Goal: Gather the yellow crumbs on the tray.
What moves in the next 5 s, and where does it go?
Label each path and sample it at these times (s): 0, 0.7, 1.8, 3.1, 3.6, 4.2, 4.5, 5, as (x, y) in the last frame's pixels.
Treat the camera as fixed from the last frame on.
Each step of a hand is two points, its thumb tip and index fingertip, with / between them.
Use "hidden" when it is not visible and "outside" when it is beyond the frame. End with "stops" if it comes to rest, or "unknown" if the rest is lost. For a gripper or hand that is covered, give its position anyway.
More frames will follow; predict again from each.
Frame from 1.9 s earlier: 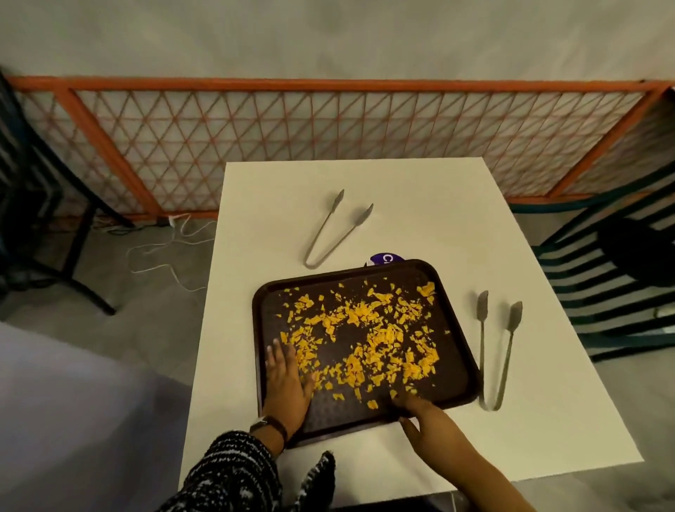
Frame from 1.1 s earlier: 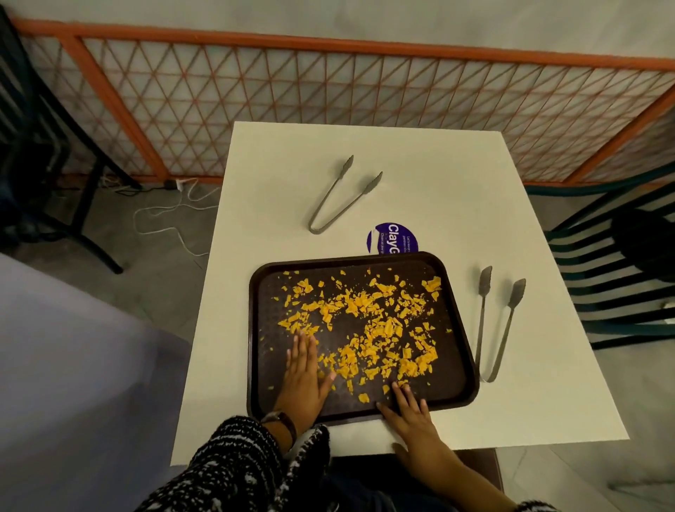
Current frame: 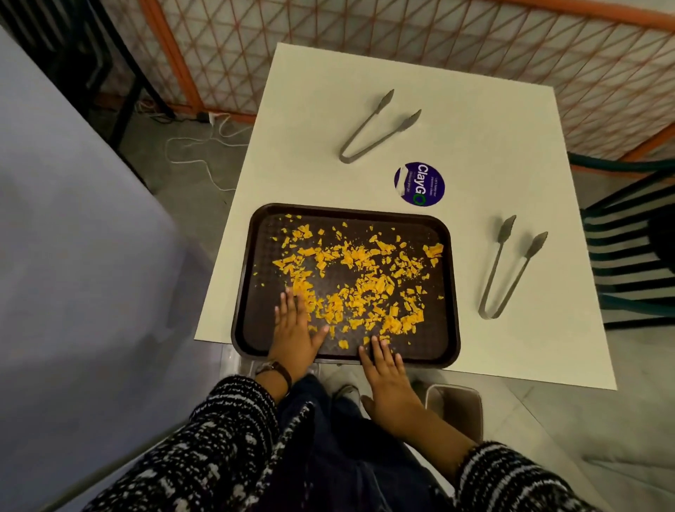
left hand: (328, 323)/(295, 290) (303, 302)/(282, 272) (305, 273)/(275, 250) (285, 313)/(273, 277) stops
right hand: (360, 389)/(368, 341) (401, 348)/(425, 321) (393, 346)/(425, 322) (391, 317)/(416, 301) (359, 308)/(386, 286) (358, 306)/(383, 285) (377, 323)/(419, 326) (357, 326)/(376, 287)

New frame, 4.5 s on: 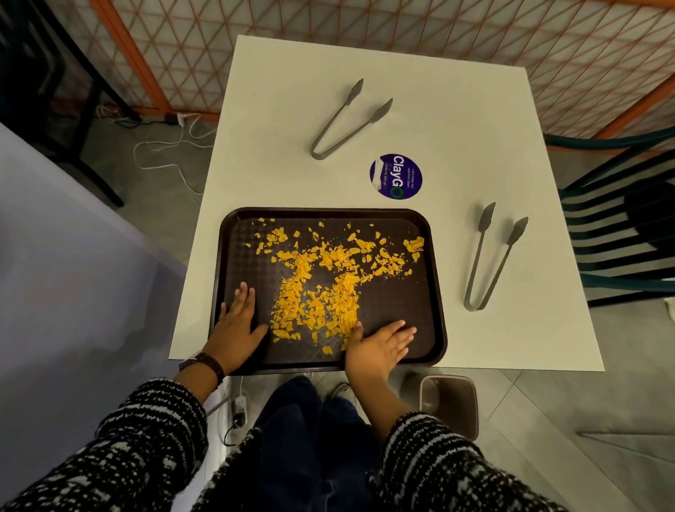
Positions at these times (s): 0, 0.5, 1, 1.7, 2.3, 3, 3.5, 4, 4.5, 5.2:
left hand: (266, 321)/(249, 285) (266, 321)/(249, 285) (265, 317)/(248, 284) (235, 319)/(233, 288) (233, 321)/(236, 290) (231, 313)/(235, 292) (232, 314)/(236, 292) (259, 292)/(247, 262) (295, 259)/(271, 233) (298, 243)/(273, 217)
right hand: (360, 325)/(404, 324) (339, 331)/(356, 289) (322, 340)/(333, 286) (262, 385)/(259, 344) (236, 373)/(243, 325) (238, 384)/(240, 343) (229, 351)/(245, 306) (301, 356)/(312, 316) (357, 358)/(387, 321) (353, 357)/(389, 321)

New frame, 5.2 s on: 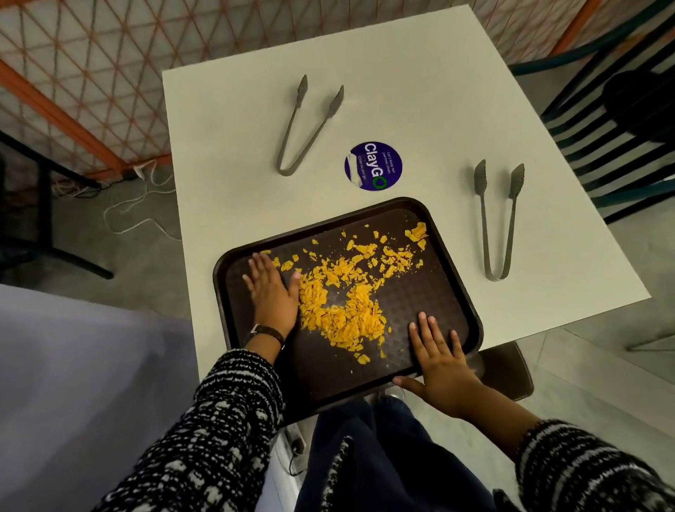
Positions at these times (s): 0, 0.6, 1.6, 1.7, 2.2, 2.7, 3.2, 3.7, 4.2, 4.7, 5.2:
bunch of yellow crumbs: (343, 298) (345, 295) (360, 296) (362, 296) (350, 294) (345, 297) (345, 297) (344, 295) (345, 297) (342, 300) (340, 305)
left hand: (296, 271)/(262, 252) (274, 282)/(240, 267) (347, 262)/(323, 235) (356, 265)/(338, 238) (299, 318)/(278, 293) (305, 322)/(279, 293) stops
right hand: (394, 375)/(415, 320) (395, 376)/(418, 320) (399, 377)/(419, 318) (399, 377)/(419, 317) (402, 283)/(425, 249) (362, 296)/(374, 256) (365, 300)/(373, 260) (375, 271)/(391, 237) (374, 254)/(386, 221) (357, 261)/(361, 225) (340, 272)/(337, 238)

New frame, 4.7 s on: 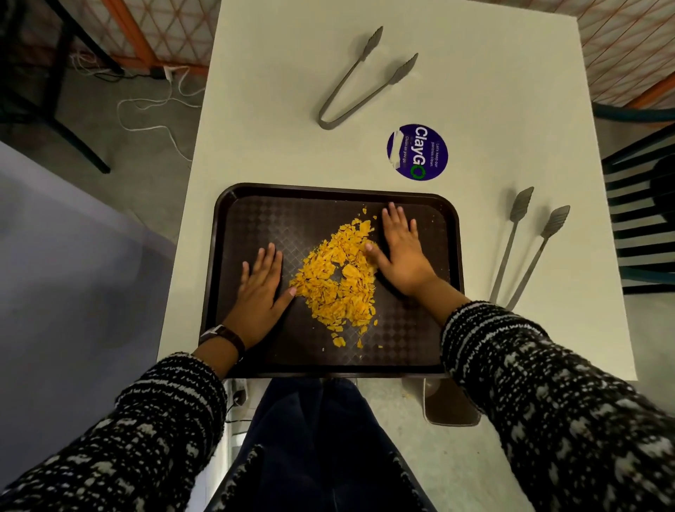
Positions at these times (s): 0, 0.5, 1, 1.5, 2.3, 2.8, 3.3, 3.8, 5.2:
bunch of yellow crumbs: (339, 278) (335, 282) (334, 285) (330, 290) (357, 295) (341, 288) (343, 293) (344, 291) (348, 278)
left hand: (296, 288)/(277, 248) (298, 289)/(277, 248) (296, 288)/(278, 248) (295, 288)/(277, 248) (355, 271)/(342, 239) (306, 312)/(283, 267) (333, 363)/(310, 270) (344, 356)/(311, 268) (353, 309)/(334, 256)
right hand: (369, 244)/(386, 208) (348, 248)/(356, 213) (344, 262)/(346, 228) (330, 262)/(326, 241) (387, 335)/(414, 309) (333, 293)/(369, 270) (389, 368)/(406, 289) (354, 323)/(383, 245) (358, 279)/(378, 254)

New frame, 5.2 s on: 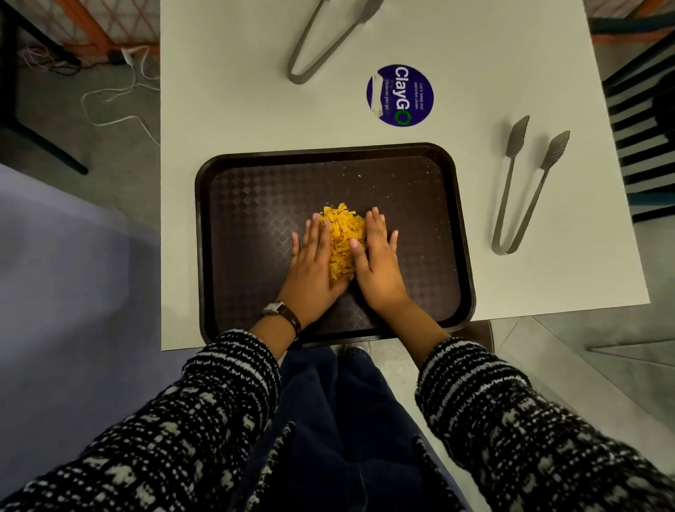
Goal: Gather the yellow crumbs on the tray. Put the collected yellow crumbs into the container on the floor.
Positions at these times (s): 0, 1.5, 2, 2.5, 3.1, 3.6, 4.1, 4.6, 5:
bunch of yellow crumbs: (342, 240) (353, 220) (415, 240) (489, 322) (449, 343) (454, 333) (445, 338) stops
left hand: (352, 271)/(324, 219) (340, 197)/(353, 181) (470, 275)/(477, 249) (585, 374)/(595, 355) (491, 343)/(500, 342) (516, 344)/(512, 340) (607, 389)/(613, 375) (414, 320)/(422, 301) (313, 263)/(324, 250)
right hand: (352, 238)/(370, 211) (371, 205)/(352, 191) (495, 271)/(482, 258) (595, 366)/(579, 355) (496, 347)/(493, 343) (532, 358)/(519, 348) (662, 407)/(649, 400) (480, 327)/(464, 322) (387, 272)/(373, 264)

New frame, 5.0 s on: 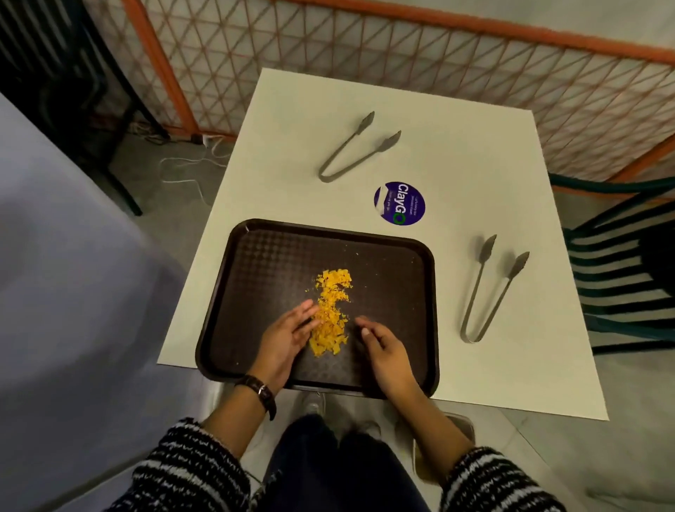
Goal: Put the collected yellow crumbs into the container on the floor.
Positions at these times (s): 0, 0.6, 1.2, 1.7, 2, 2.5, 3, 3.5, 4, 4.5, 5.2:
small bunch of yellow crumbs: (331, 312) (329, 318) (318, 329) (333, 324) (330, 315) (325, 320) (352, 296) (473, 357) (569, 499) (474, 459) (454, 430)
left hand: (303, 310)/(314, 303) (261, 316)/(271, 307) (269, 320)/(274, 308) (333, 319)/(318, 292) (343, 312)/(328, 293) (317, 303)/(328, 290) (341, 273)/(354, 260) (468, 335)/(488, 318) (566, 482)/(570, 459) (475, 441)/(484, 443) (459, 428)/(461, 432)
right hand: (362, 332)/(352, 323) (329, 267)/(330, 248) (331, 306)/(320, 297) (345, 329)/(354, 309) (321, 321)/(336, 304) (351, 301)/(325, 296) (394, 283)/(355, 274) (527, 352)/(476, 329) (625, 505)/(571, 473) (504, 462)/(478, 452) (485, 438)/(462, 431)

